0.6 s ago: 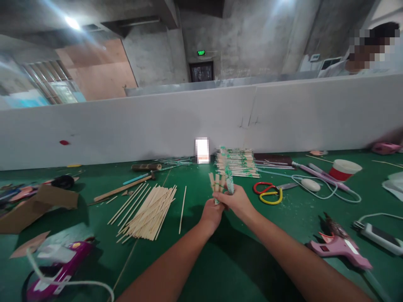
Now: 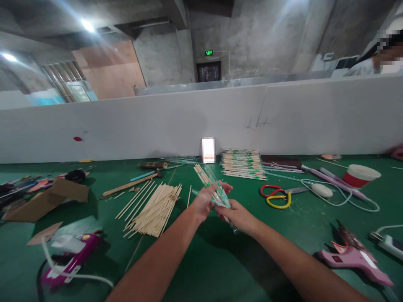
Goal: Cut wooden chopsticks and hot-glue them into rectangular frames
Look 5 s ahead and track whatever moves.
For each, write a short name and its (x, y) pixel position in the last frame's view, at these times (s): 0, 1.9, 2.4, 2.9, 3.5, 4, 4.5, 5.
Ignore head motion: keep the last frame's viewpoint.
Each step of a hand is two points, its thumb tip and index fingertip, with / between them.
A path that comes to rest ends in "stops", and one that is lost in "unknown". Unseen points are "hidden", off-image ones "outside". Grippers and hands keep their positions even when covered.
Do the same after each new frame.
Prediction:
bunch of wooden chopsticks: (209, 183) hidden (145, 204) (145, 203) (144, 202) hidden hidden hidden
bunch of clear green-printed wrappers: (220, 198) (243, 181) (243, 181) (244, 180) (221, 182) (195, 169) (176, 159) (176, 159)
right hand: (213, 208)/(220, 215) (238, 185)/(234, 192) (238, 185)/(235, 192) (235, 185)/(232, 191) (228, 200)/(227, 199) (214, 214)/(216, 194) (224, 198)/(225, 204) (223, 201)/(226, 208)

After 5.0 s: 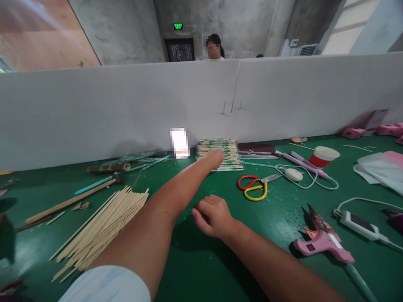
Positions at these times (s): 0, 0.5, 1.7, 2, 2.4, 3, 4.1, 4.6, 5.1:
small bunch of wooden chopsticks: (218, 156) (215, 154) (209, 208) (192, 224) (220, 224) (202, 225) (126, 220) (103, 219) (99, 223)
small bunch of clear green-printed wrappers: hidden hidden (212, 193) (201, 213) (222, 214) (206, 213) (218, 194) stops
left hand: (223, 163)/(223, 159) (217, 155)/(217, 152) (229, 241)/(230, 223) (185, 260)/(212, 196) (222, 226)/(229, 211) (202, 180)/(208, 202) unknown
right hand: (194, 212)/(199, 219) (196, 205)/(196, 209) (185, 203)/(206, 219) (179, 226)/(184, 240) (205, 209)/(207, 218) (194, 220)/(201, 232) (210, 203)/(211, 218) (207, 205)/(211, 220) (205, 206)/(209, 222)

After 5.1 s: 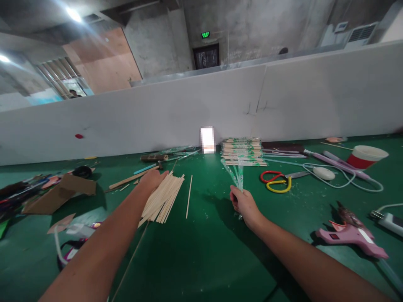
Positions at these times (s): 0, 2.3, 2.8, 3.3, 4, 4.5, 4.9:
small bunch of clear green-printed wrappers: (238, 182) (180, 153) stops
thick bunch of wooden chopsticks: hidden (244, 161) (244, 159) (242, 150) (232, 177) (222, 179) (232, 181)
bunch of clear green-printed wrappers: hidden (245, 161) (245, 159) (243, 150) (232, 177) (222, 179) (233, 180)
left hand: (169, 172)/(160, 181) (236, 164)/(235, 159) (238, 163)/(236, 158) (239, 157)/(235, 154) (242, 194)/(237, 181) (234, 185)/(234, 182) (241, 196)/(242, 191)

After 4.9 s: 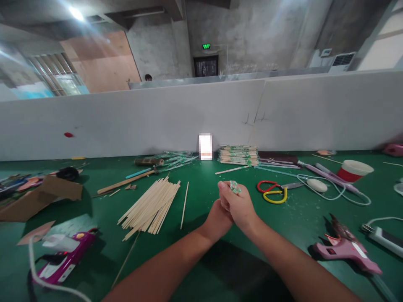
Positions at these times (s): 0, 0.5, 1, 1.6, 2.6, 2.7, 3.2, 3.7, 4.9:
thick bunch of wooden chopsticks: (232, 190) (231, 191) (229, 197) (226, 199) (226, 200) (226, 200) (227, 201) (229, 189) (224, 188)
bunch of clear green-printed wrappers: (233, 190) (232, 190) (228, 199) (225, 202) (226, 205) (226, 205) (228, 207) (228, 200) (225, 201)
left hand: (240, 207)/(242, 201) (243, 210)/(242, 207) (231, 184)/(232, 171) (224, 179)/(229, 179) (229, 190)/(228, 186) (229, 192)/(228, 188) (229, 196)/(227, 197) (224, 184)/(223, 179) (229, 187)/(229, 181)
right hand: (218, 183)/(227, 199) (218, 183)/(225, 198) (220, 185)/(224, 199) (217, 203)/(220, 211) (213, 210)/(219, 216) (212, 210)/(216, 215) (214, 211)/(213, 211) (218, 192)/(223, 202) (216, 196)/(212, 197)

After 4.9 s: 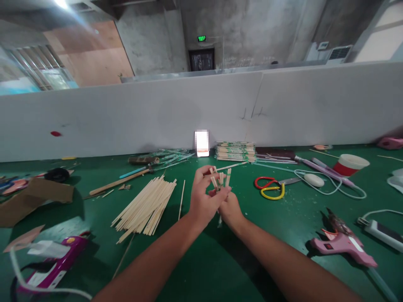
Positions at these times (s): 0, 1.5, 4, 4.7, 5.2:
thick bunch of wooden chopsticks: (220, 186) (203, 191) (131, 199) hidden hidden
bunch of clear green-printed wrappers: (221, 200) (211, 205) (227, 189) (183, 161) (171, 157)
left hand: (225, 186)/(225, 179) (202, 165)/(216, 173) (150, 177)/(146, 177) (188, 153)/(190, 160) (178, 154)/(175, 153)
right hand: (212, 195)/(209, 196) (199, 209)/(201, 210) (217, 186)/(213, 191) (205, 197)/(216, 176) (205, 197)/(208, 181)

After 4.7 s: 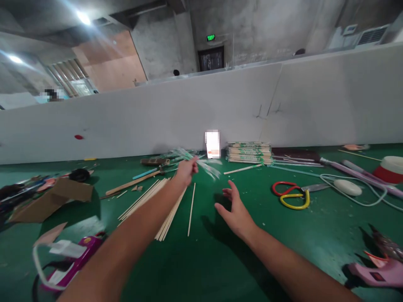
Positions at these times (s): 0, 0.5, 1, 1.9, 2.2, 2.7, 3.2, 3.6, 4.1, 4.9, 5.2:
red and yellow scissors: (300, 192) (300, 192) (300, 192) (300, 192) (300, 192) (279, 181) (250, 166) (192, 201) (205, 213) (206, 219) (207, 218)
single bare wooden chopstick: (191, 209) (191, 209) (192, 212) (230, 222) (236, 213) (240, 204) (250, 235) (246, 213) (248, 200) (242, 203) (244, 201)
bunch of clear green-printed wrappers: (194, 163) (182, 158) stops
left hand: (199, 154)/(201, 162) (188, 155)/(186, 154) (191, 209)/(191, 207) (228, 211)/(223, 212) (298, 207)/(292, 202) unknown
right hand: (218, 202)/(229, 180) (217, 202)/(220, 184) (222, 205)/(217, 191) (223, 197)/(220, 203) (226, 191)/(218, 196) (226, 189)/(220, 195) (234, 190)/(229, 193) (233, 188)/(223, 191) (232, 197)/(227, 197) (226, 199)/(224, 201) (227, 197)/(226, 200)

